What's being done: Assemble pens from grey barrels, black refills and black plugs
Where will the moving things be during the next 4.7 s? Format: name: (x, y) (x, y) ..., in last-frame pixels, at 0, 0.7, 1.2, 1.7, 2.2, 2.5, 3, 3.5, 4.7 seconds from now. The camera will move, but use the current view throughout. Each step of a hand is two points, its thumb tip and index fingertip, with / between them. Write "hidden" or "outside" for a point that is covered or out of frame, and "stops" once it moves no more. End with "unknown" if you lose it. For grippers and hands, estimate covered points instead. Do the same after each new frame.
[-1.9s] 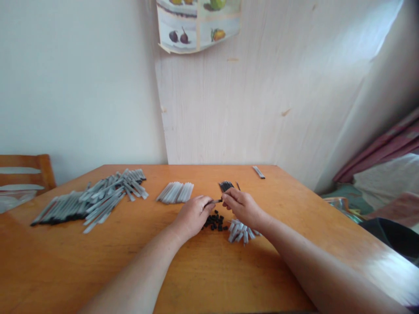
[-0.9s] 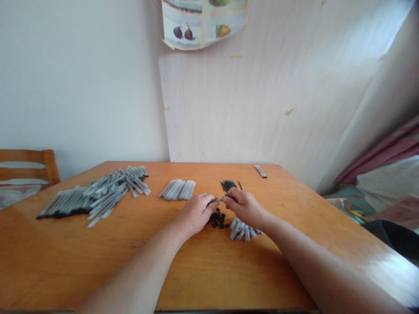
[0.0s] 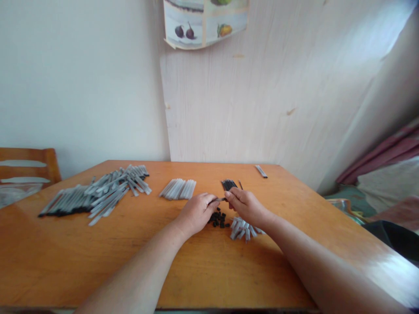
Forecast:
grey pen barrel: (215, 201) (216, 200) (221, 198) (222, 199) (221, 199) (222, 197) (222, 199) (220, 197) (213, 188)
small black plug: (225, 200) (225, 200) (235, 185) hidden hidden hidden hidden hidden (219, 178)
left hand: (220, 202)/(220, 207) (220, 203)/(220, 208) (219, 202)/(217, 211) (220, 202)/(221, 211) (221, 203)/(220, 208) (218, 198)/(220, 209) (220, 204)/(219, 212) (220, 203)/(219, 208) (213, 195)/(213, 199)
right hand: (226, 195)/(229, 204) (226, 196)/(229, 206) (231, 192)/(229, 198) (231, 192)/(231, 196) (230, 192)/(233, 197) (233, 189)/(235, 194) (233, 189)/(236, 195) (234, 190)/(235, 195) (245, 209)/(240, 208)

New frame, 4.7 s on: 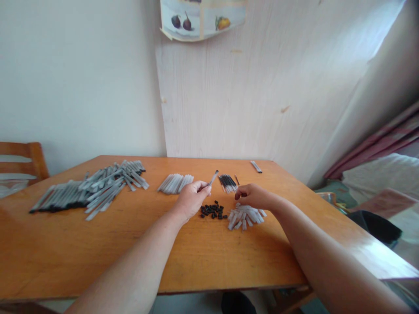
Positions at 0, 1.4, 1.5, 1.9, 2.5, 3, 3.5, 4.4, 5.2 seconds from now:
grey pen barrel: (211, 181) (195, 179) (196, 180) (198, 181) (200, 183) (199, 183) (199, 185) (202, 178) (207, 183)
small black plug: (217, 172) (182, 168) (182, 168) (186, 170) (188, 172) (186, 174) (186, 176) (193, 164) (207, 166)
translucent pen cap: (238, 203) (217, 199) (217, 199) (216, 197) (214, 193) (213, 192) (213, 192) (213, 194) (207, 201)
left hand: (211, 188)/(211, 192) (202, 178)/(199, 180) (202, 179)/(199, 180) (205, 180)/(202, 182) (208, 183)/(205, 184) (207, 184)/(204, 186) (208, 184)/(205, 187) (211, 183)/(210, 181) (212, 187)/(213, 184)
right hand: (241, 202)/(237, 201) (220, 201)/(219, 203) (219, 202)/(218, 203) (220, 200)/(219, 202) (219, 197)/(218, 199) (218, 197)/(219, 200) (218, 196)/(219, 200) (219, 193)/(217, 195) (227, 185)/(225, 186)

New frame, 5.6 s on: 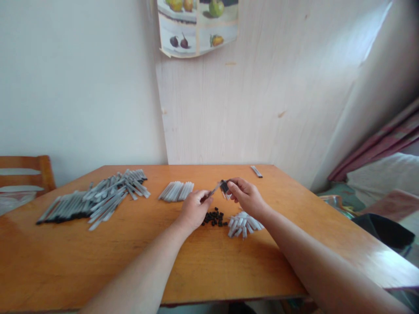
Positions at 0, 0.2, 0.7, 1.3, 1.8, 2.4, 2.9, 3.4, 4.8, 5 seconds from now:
grey pen barrel: (212, 192) (214, 194) (215, 197) (231, 176) (260, 169) (264, 169) (261, 169) (258, 170) stops
small black plug: (222, 181) (225, 189) hidden hidden hidden hidden hidden (263, 175) hidden hidden
translucent pen cap: hidden hidden hidden (221, 170) (255, 163) (259, 165) (257, 165) stops
left hand: (213, 199)/(215, 196) (210, 200)/(213, 196) (207, 200)/(211, 196) (202, 196)/(203, 191) (202, 196)/(203, 194) (202, 196)/(203, 196) stops
right hand: (230, 185)/(226, 187) (229, 187)/(226, 189) (227, 197)/(227, 200) (243, 184)/(244, 187) (265, 174)/(264, 179) (271, 173)/(270, 178) (269, 173)/(268, 177) (265, 175)/(266, 178) (254, 175)/(254, 174) (254, 175)/(254, 174)

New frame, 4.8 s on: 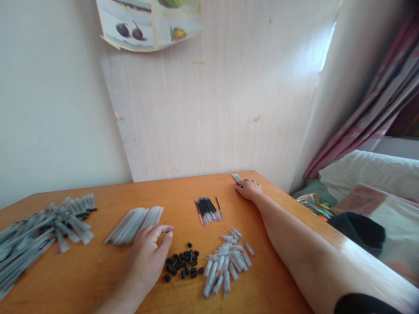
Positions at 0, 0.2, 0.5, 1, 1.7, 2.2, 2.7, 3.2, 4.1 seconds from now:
right hand: (236, 186)/(236, 184) (236, 187)/(237, 184) (242, 182)/(241, 179) (249, 182)/(249, 177) (245, 186)/(245, 178) (246, 185)/(246, 178) (245, 186)/(244, 186) stops

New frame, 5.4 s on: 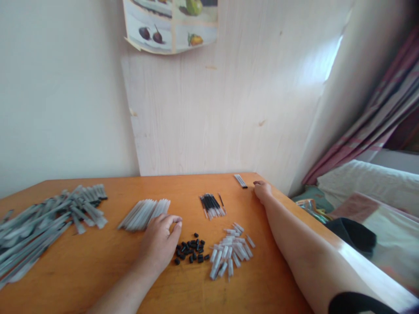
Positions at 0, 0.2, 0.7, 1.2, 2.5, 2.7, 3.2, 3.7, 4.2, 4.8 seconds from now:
grey pen barrel: hidden hidden hidden (164, 214) (173, 217) (176, 213) (191, 224) (177, 214) (169, 218) (171, 220)
left hand: (180, 223)/(182, 222) (180, 223)/(182, 223) (179, 220)/(181, 218) (146, 213)/(149, 207) (164, 228)/(163, 229) (164, 223)/(164, 224) (187, 225)/(187, 224) (184, 216)/(190, 218) (172, 209)/(175, 213) (174, 211)/(176, 215)
right hand: (256, 186)/(253, 183) (256, 188)/(252, 185) (260, 194)/(256, 191) (257, 194)/(254, 190) (249, 193)/(245, 190) (246, 194)/(241, 190) (212, 222)/(206, 217) (205, 221)/(199, 217) (232, 207)/(229, 207) (234, 207)/(227, 205)

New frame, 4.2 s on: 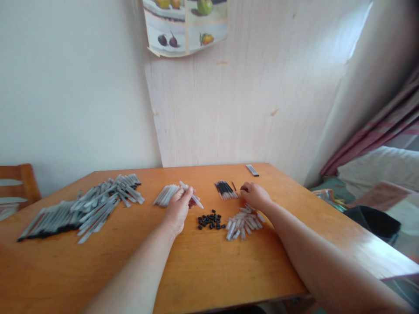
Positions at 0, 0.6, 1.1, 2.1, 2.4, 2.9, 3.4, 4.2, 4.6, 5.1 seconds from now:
grey pen barrel: (192, 195) (194, 196) (193, 196) (193, 196) (192, 196) (192, 191) (198, 198) (200, 204) (202, 206) (205, 204)
black pen refill: (234, 188) (234, 188) (241, 186) (246, 182) (248, 181) (233, 180) (223, 193) (221, 200) (220, 201) (212, 202)
left hand: (194, 188)/(195, 193) (196, 189)/(196, 194) (196, 189)/(196, 194) (194, 188)/(195, 194) (194, 188)/(196, 194) (196, 195)/(199, 191) (198, 202)/(205, 199) (203, 207)/(210, 207) (204, 208)/(210, 210) (204, 208)/(211, 207)

